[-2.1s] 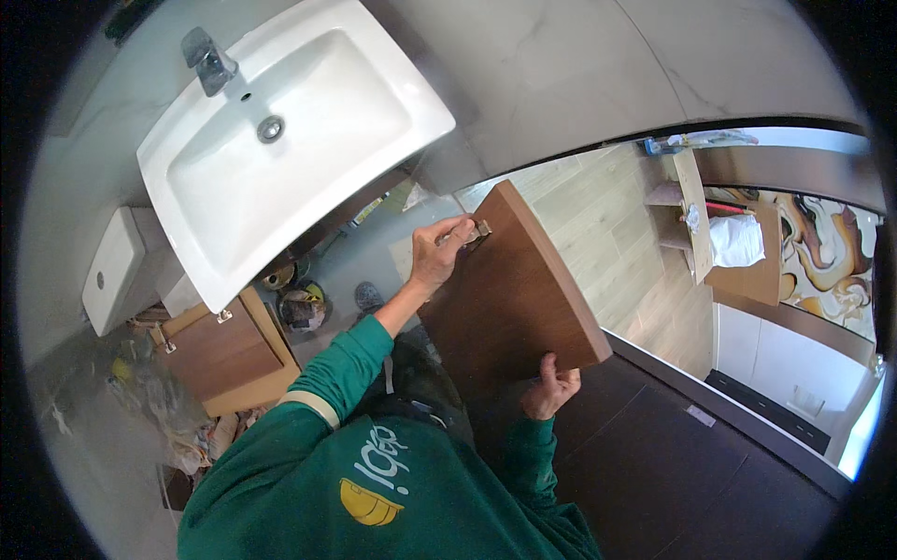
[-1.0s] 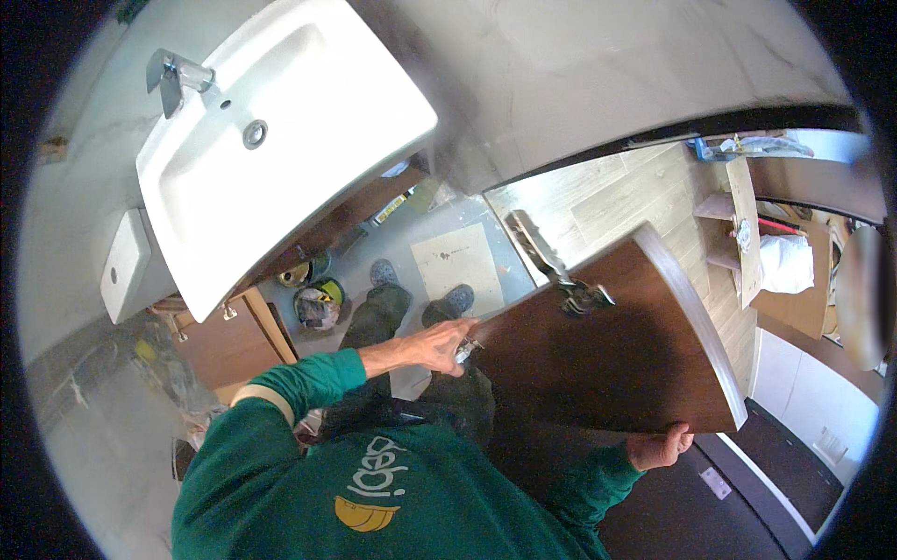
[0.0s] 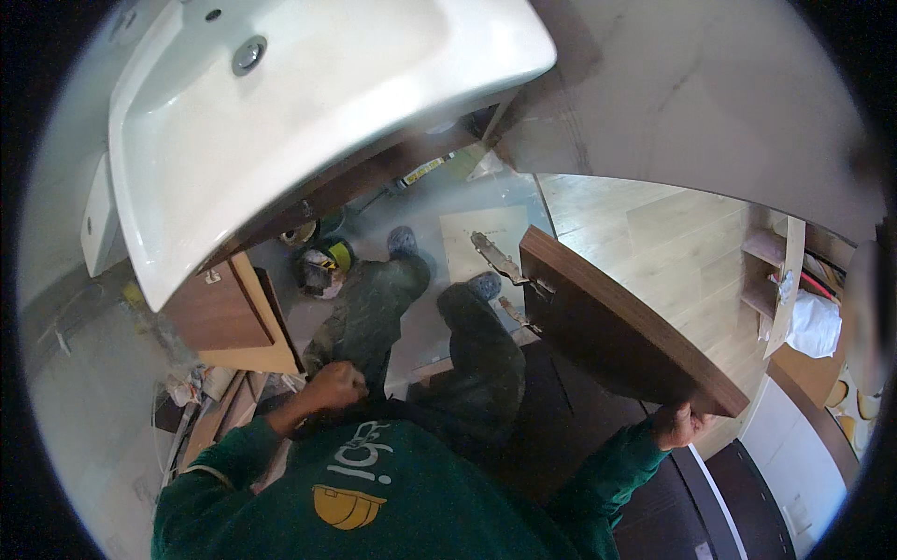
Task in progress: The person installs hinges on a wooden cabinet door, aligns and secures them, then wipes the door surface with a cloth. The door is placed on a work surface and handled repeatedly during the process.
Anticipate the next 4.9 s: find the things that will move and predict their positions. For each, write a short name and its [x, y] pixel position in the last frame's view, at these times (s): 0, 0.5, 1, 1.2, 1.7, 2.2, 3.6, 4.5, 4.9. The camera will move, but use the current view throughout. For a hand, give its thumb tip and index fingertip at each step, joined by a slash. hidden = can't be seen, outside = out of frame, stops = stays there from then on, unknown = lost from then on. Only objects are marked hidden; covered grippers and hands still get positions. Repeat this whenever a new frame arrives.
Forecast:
brown wooden cabinet door with hinges: [617, 333] [583, 256] [617, 234] [632, 219] [625, 267] [613, 293] [568, 287] stops
left hand: [365, 396]/[356, 393] [466, 140]/[455, 124] [504, 109]/[487, 98] [506, 110]/[498, 105] [524, 91]/[524, 82] [482, 157]/[482, 135] [524, 216]/[526, 194] [529, 217]/[524, 192] [533, 215]/[524, 192]
right hand: [682, 409]/[704, 383] [644, 308]/[661, 288] [684, 278]/[696, 263] [701, 269]/[710, 258] [689, 335]/[700, 320] [663, 387]/[678, 367] [624, 363]/[644, 347] [613, 355]/[635, 346] [611, 361]/[629, 345]

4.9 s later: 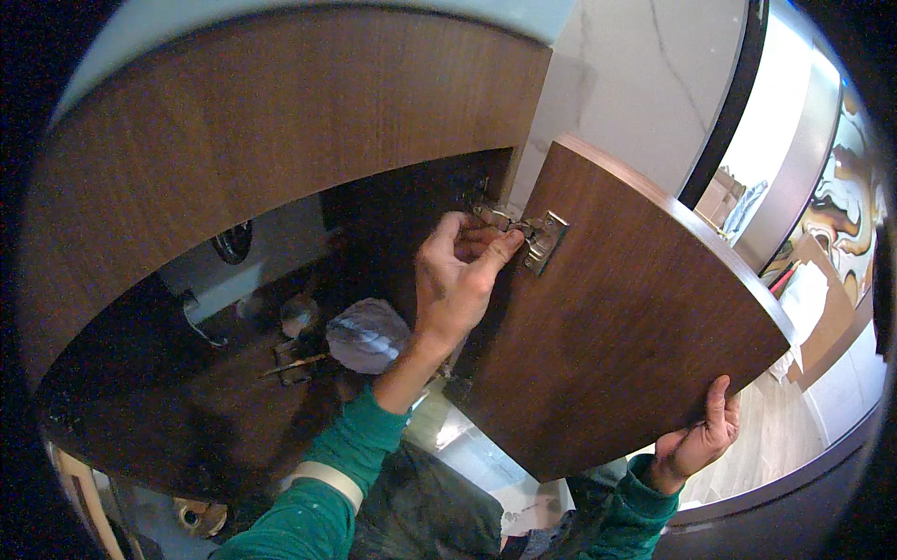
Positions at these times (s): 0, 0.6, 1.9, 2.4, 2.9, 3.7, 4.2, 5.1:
brown wooden cabinet door with hinges: [617, 315] [627, 314] [621, 296] [612, 294] [594, 308] [611, 287] [619, 284] [601, 292]
left hand: [518, 235]/[494, 228] [476, 203]/[470, 206] [493, 202]/[461, 184] [487, 198]/[461, 187] [494, 201]/[461, 185] [487, 201]/[453, 188] [494, 195]/[458, 183] [412, 163]/[407, 164]
right hand: [728, 377]/[722, 351] [725, 378]/[731, 352] [723, 354]/[727, 328] [712, 357]/[719, 329] [703, 328]/[711, 304] [710, 347]/[716, 325] [715, 356]/[723, 330] [680, 335]/[693, 328]

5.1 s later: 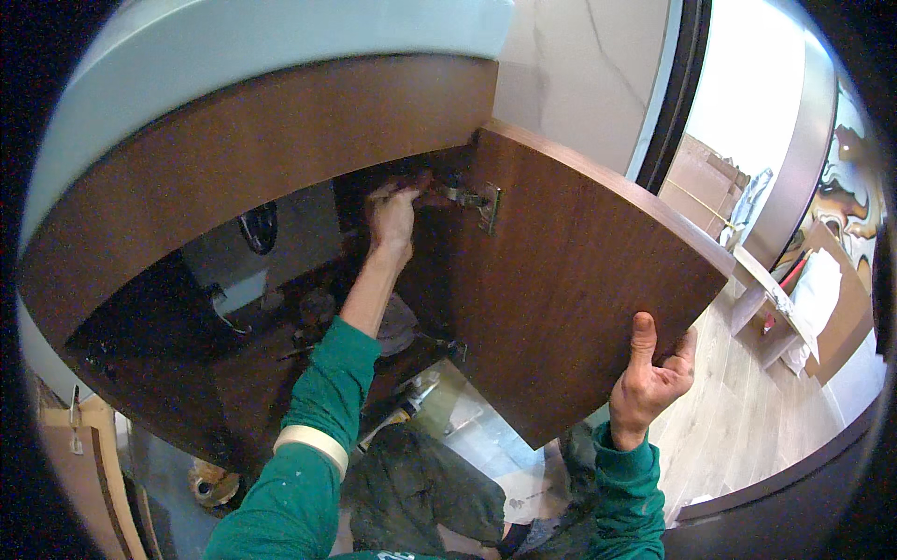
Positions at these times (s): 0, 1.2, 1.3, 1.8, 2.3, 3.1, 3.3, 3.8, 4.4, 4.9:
brown wooden cabinet door with hinges: [577, 280] [567, 288] [572, 289] [580, 309] [574, 344] [569, 304] [567, 293] [564, 282] [570, 281] [562, 279]
left hand: [417, 178]/[414, 179] [432, 183]/[433, 182] [450, 189]/[446, 187] [450, 215]/[445, 193] [462, 249]/[417, 199] [461, 215]/[446, 189] [457, 208]/[443, 189] [451, 202]/[441, 190] [462, 204]/[450, 196] [457, 199]/[442, 195]
right hand: [642, 312]/[658, 306] [654, 323]/[667, 314] [658, 333]/[673, 321] [644, 389]/[666, 368] [536, 475]/[598, 435] [580, 409]/[577, 402] [582, 399]/[580, 388] [573, 392]/[571, 382] [576, 393]/[579, 384] [569, 386]/[573, 377]

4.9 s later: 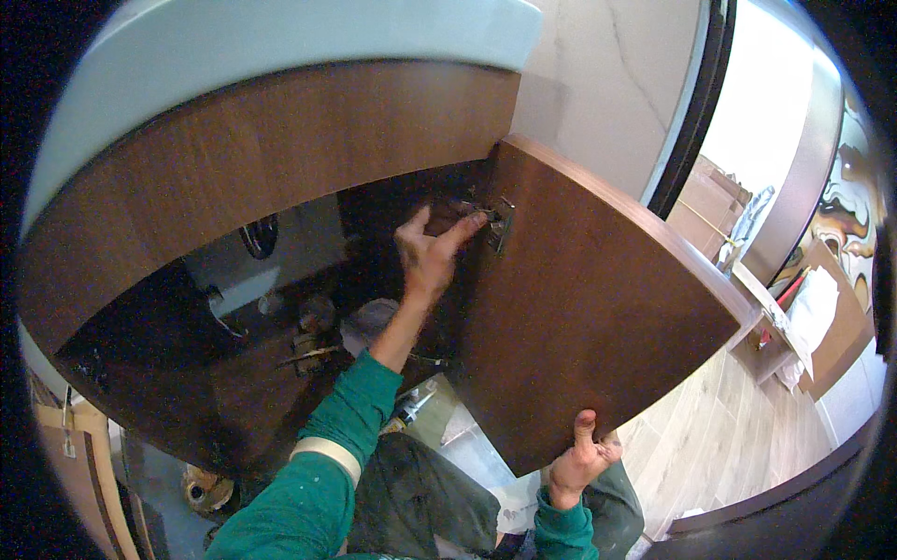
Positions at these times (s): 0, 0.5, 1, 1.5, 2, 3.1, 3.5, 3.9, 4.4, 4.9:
brown wooden cabinet door with hinges: [582, 305] [573, 310] [577, 305] [589, 325] [600, 336] [594, 333] [595, 332] [587, 327] stops
left hand: [478, 220]/[461, 213] [443, 195]/[442, 190] [430, 201]/[429, 190] [444, 201]/[447, 198] [457, 210]/[457, 206] [453, 202]/[452, 196] [451, 202]/[451, 200] [451, 194]/[456, 199] stops
right hand: [584, 410]/[587, 400] [574, 405]/[581, 391] [576, 408]/[587, 394] [581, 426]/[590, 413] [575, 449]/[590, 436] [574, 452]/[588, 435] [580, 446]/[579, 433] [577, 443]/[572, 428] [575, 442]/[573, 430] [568, 440]/[570, 424]

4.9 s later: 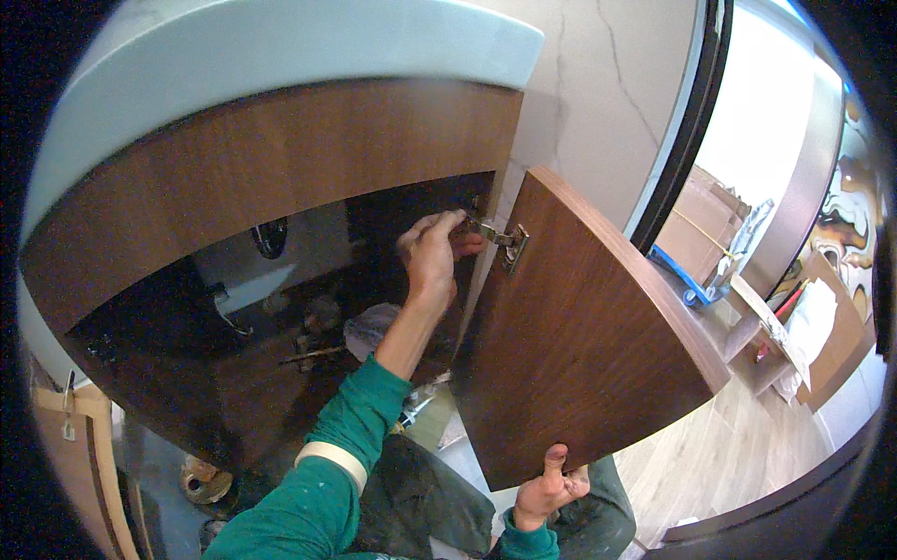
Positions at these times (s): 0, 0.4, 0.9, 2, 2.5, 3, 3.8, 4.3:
brown wooden cabinet door with hinges: [577, 336] [576, 333] [578, 324] [586, 315] [587, 308] [591, 303] [590, 306] [595, 315]
left hand: [459, 208]/[459, 215] [460, 193]/[459, 203] [459, 204]/[455, 209] [404, 335]/[402, 334] [444, 379]/[450, 384] [439, 362]/[453, 365] [438, 347]/[441, 349] [440, 345]/[442, 350]
right hand: [561, 444]/[564, 430] [564, 450]/[569, 434] [569, 431]/[579, 416] [593, 413]/[586, 399] [597, 409]/[589, 407] [578, 420]/[597, 404] [612, 417]/[594, 421] [616, 433]/[596, 434]

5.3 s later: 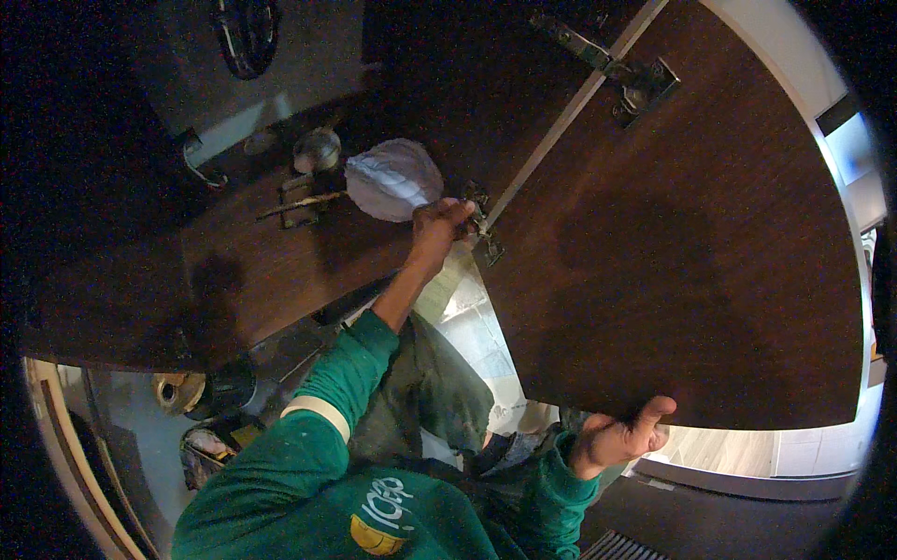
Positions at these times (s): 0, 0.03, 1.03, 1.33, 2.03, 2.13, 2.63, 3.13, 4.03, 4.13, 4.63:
brown wooden cabinet door with hinges: [680, 235] [680, 236] [678, 224] [678, 226] [677, 219] [673, 216] [669, 217] [684, 237] stops
left hand: [473, 208]/[469, 212] [473, 211]/[469, 214] [474, 219]/[446, 181] [478, 217]/[449, 177] [475, 217]/[456, 189] [475, 217]/[461, 196] [475, 206]/[458, 186] [480, 221]/[472, 198] [468, 197]/[457, 187] stops
right hand: [665, 403]/[647, 396] [664, 405]/[647, 398] [671, 387]/[654, 388] [672, 386]/[654, 390] [669, 384]/[644, 375] [665, 380]/[640, 371] [661, 384]/[636, 369] [667, 408]/[648, 401] [666, 399]/[645, 372] [665, 401]/[645, 374] [660, 405]/[648, 384]

